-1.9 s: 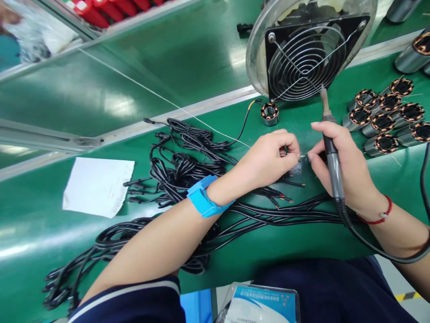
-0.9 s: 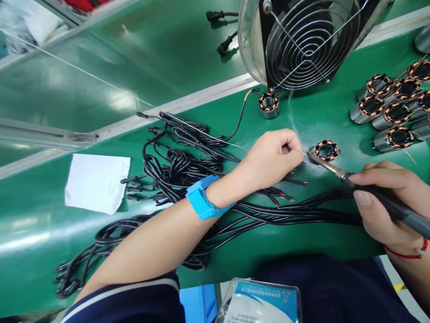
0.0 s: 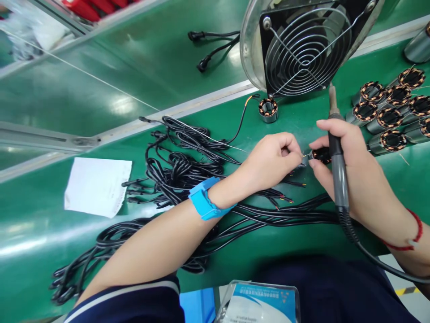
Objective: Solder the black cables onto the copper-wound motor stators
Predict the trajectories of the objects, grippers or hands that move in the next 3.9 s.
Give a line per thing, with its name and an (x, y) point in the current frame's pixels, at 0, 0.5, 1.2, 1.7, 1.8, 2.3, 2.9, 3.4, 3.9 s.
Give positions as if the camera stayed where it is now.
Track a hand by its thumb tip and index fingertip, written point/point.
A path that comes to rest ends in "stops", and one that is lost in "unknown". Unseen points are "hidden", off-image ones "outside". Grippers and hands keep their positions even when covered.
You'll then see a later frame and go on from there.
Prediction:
soldering iron: (338, 161) (340, 155) (348, 163) (342, 161) (346, 159) (339, 171) (363, 164) (372, 205) (369, 206)
solder wire: (175, 119) (169, 129) (170, 102) (170, 99) (169, 97) (172, 104) (177, 107) (183, 113) (186, 114)
left hand: (295, 158)/(298, 161) (294, 148)/(298, 148) (300, 155)/(298, 159) (299, 156)/(300, 159) (300, 157)/(301, 161) (292, 158)/(295, 163) stops
right hand: (312, 161)/(311, 125) (313, 160)/(315, 126) (310, 155)/(319, 121) (312, 158)/(315, 129) (311, 156)/(317, 122) (323, 172)/(305, 147) (329, 160)/(327, 120) (346, 198)/(345, 192) (342, 200)/(339, 192)

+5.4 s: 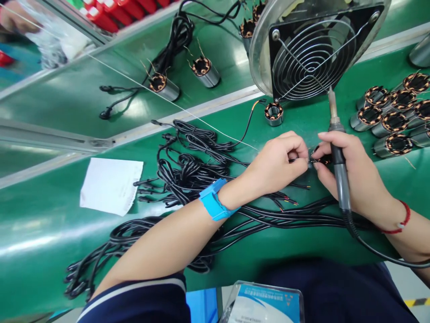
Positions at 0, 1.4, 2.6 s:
soldering iron: (339, 161) (341, 158) (401, 153)
solder wire: (185, 111) (176, 116) (139, 114)
copper-wound motor stator: (321, 159) (322, 161) (259, 113)
bundled black cable: (210, 153) (212, 152) (199, 139)
left hand: (299, 162)/(302, 166) (312, 152)/(309, 163) (260, 119)/(263, 116)
right hand: (317, 165)/(313, 137) (317, 158)/(312, 138) (352, 153)/(379, 112)

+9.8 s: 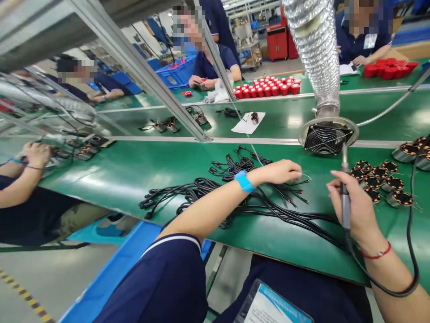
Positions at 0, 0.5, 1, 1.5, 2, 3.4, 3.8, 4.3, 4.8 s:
soldering iron: (345, 193) (373, 204) (342, 196) (340, 191) (354, 186) (349, 188) (348, 188) (343, 184) (341, 183)
solder wire: (255, 154) (256, 140) (261, 140) (260, 139) (264, 135) (268, 131) (266, 132) stops
copper-wound motor stator: hidden (366, 197) (332, 193) (327, 191) (334, 185) (331, 186) (327, 181) stops
left hand: (302, 179)/(299, 186) (308, 187)/(303, 192) (321, 175)/(315, 184) (315, 183)/(315, 187) (323, 187)/(323, 182) (292, 198)/(297, 195) (303, 182)/(302, 184) (318, 169)/(313, 179) (319, 180)/(311, 188)
right hand: (331, 189)/(329, 175) (363, 200)/(359, 191) (337, 196)/(328, 179) (327, 196)/(326, 179) (329, 189)/(344, 171) (328, 192)/(336, 170) (329, 185)/(334, 168) (322, 179)/(334, 166) (320, 183)/(331, 166)

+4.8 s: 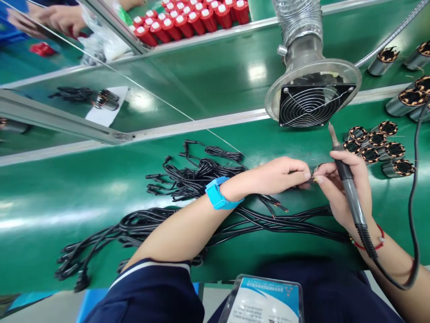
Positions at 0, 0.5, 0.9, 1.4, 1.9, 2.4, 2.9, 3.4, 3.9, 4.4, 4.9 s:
soldering iron: (347, 179) (343, 172) (364, 188) (352, 196) (354, 193) (351, 187) (328, 177) (331, 180) (347, 186) (352, 212) (354, 208)
solder wire: (195, 121) (198, 130) (199, 134) (205, 135) (208, 139) (207, 136) (203, 131) (206, 125) (209, 133) (212, 136) (213, 137)
left hand: (314, 177)/(304, 190) (300, 168)/(299, 173) (297, 166)/(297, 172) (296, 166)/(296, 171) (297, 166)/(296, 171) (299, 165)/(298, 169) (301, 166)/(302, 168) (298, 170)/(300, 176) (299, 172)/(300, 175) (297, 169)/(298, 173) (296, 169)/(298, 173)
right hand: (315, 179)/(330, 156) (327, 173)/(329, 151) (335, 183)/(344, 160) (333, 193)/(330, 185) (334, 190)/(335, 175) (328, 183)/(336, 157) (311, 174)/(308, 155) (312, 177)/(313, 153) (323, 179)/(326, 155) (335, 207)/(330, 197) (332, 204)/(335, 186)

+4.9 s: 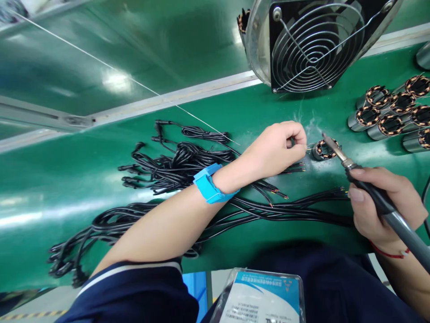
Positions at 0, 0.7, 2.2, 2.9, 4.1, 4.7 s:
soldering iron: (376, 196) (340, 154) (376, 188) (338, 152) (346, 162) (344, 151)
solder wire: (178, 108) (178, 104) (182, 106) (174, 100) (173, 89) (177, 103)
right hand: (343, 190)/(353, 169) (319, 153)/(319, 123) (343, 181)/(355, 161) (319, 152)/(315, 125) (322, 157)/(322, 127) (322, 147)/(315, 123)

